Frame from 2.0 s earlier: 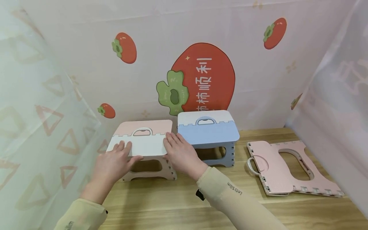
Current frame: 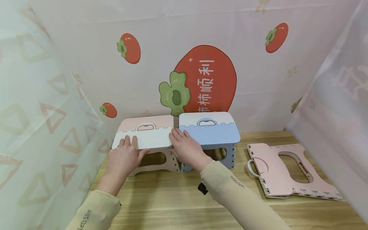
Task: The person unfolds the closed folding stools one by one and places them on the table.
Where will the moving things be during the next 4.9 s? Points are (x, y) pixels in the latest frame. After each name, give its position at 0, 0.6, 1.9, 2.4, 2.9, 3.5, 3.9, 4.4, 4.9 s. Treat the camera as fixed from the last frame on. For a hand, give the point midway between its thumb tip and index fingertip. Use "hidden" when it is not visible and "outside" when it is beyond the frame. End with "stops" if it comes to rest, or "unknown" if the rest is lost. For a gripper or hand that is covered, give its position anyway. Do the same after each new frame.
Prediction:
pink and white folding stool: (285, 170) (285, 170) (285, 170) (285, 170) (285, 170) (285, 170) (283, 174) (283, 177) (282, 179)
left hand: (138, 145) (142, 148) (193, 172) (200, 176) (206, 179) (216, 180) (220, 180) (225, 178) (230, 177)
right hand: (167, 143) (201, 143) (286, 179) (288, 188) (292, 190) (293, 192) (293, 197) (293, 200) (293, 202)

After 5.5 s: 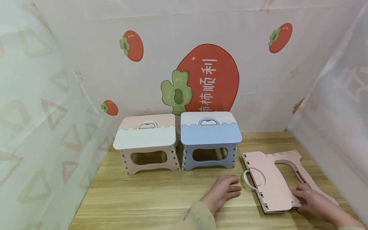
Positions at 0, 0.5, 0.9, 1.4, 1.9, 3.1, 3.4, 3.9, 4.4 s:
left hand: (237, 178) (244, 179) (244, 179) (245, 178) (245, 178) (249, 169) (251, 168) (254, 166) (255, 162)

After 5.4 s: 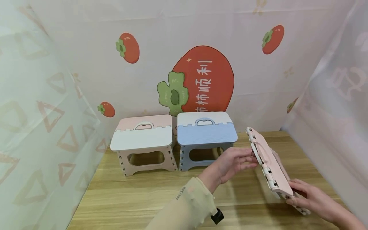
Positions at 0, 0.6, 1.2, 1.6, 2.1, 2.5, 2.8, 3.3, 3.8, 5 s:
pink and white folding stool: (274, 167) (271, 165) (268, 161) (267, 160) (265, 158) (263, 157) stops
left hand: (254, 152) (253, 146) (254, 142) (256, 139) (256, 137) (256, 135) (257, 134) (259, 135) (263, 135) (258, 140)
right hand: (285, 193) (277, 190) (271, 187) (270, 185) (266, 182) (264, 179) (262, 180) (260, 180) (257, 179) unknown

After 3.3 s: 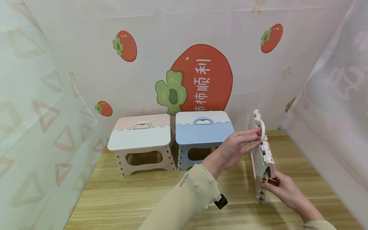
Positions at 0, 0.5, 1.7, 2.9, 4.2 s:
left hand: (258, 134) (262, 135) (256, 140) (255, 173) (260, 179)

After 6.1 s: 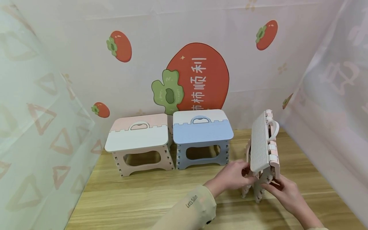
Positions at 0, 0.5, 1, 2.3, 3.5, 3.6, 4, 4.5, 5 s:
left hand: (253, 177) (251, 177) (248, 176) (245, 175) stops
right hand: (261, 179) (262, 179) (263, 179) (267, 180) (270, 181) (271, 181) (272, 181) stops

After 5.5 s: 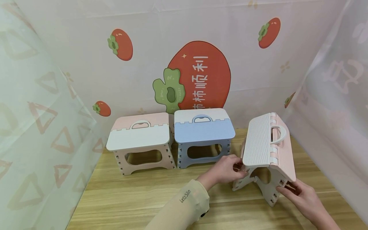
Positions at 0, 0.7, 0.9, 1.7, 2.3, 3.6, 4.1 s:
left hand: (244, 172) (244, 171) (244, 171) (244, 172) (245, 172) (266, 149) (268, 150)
right hand: (277, 182) (279, 183) (280, 183) (282, 184) (283, 184) (290, 144) (283, 139)

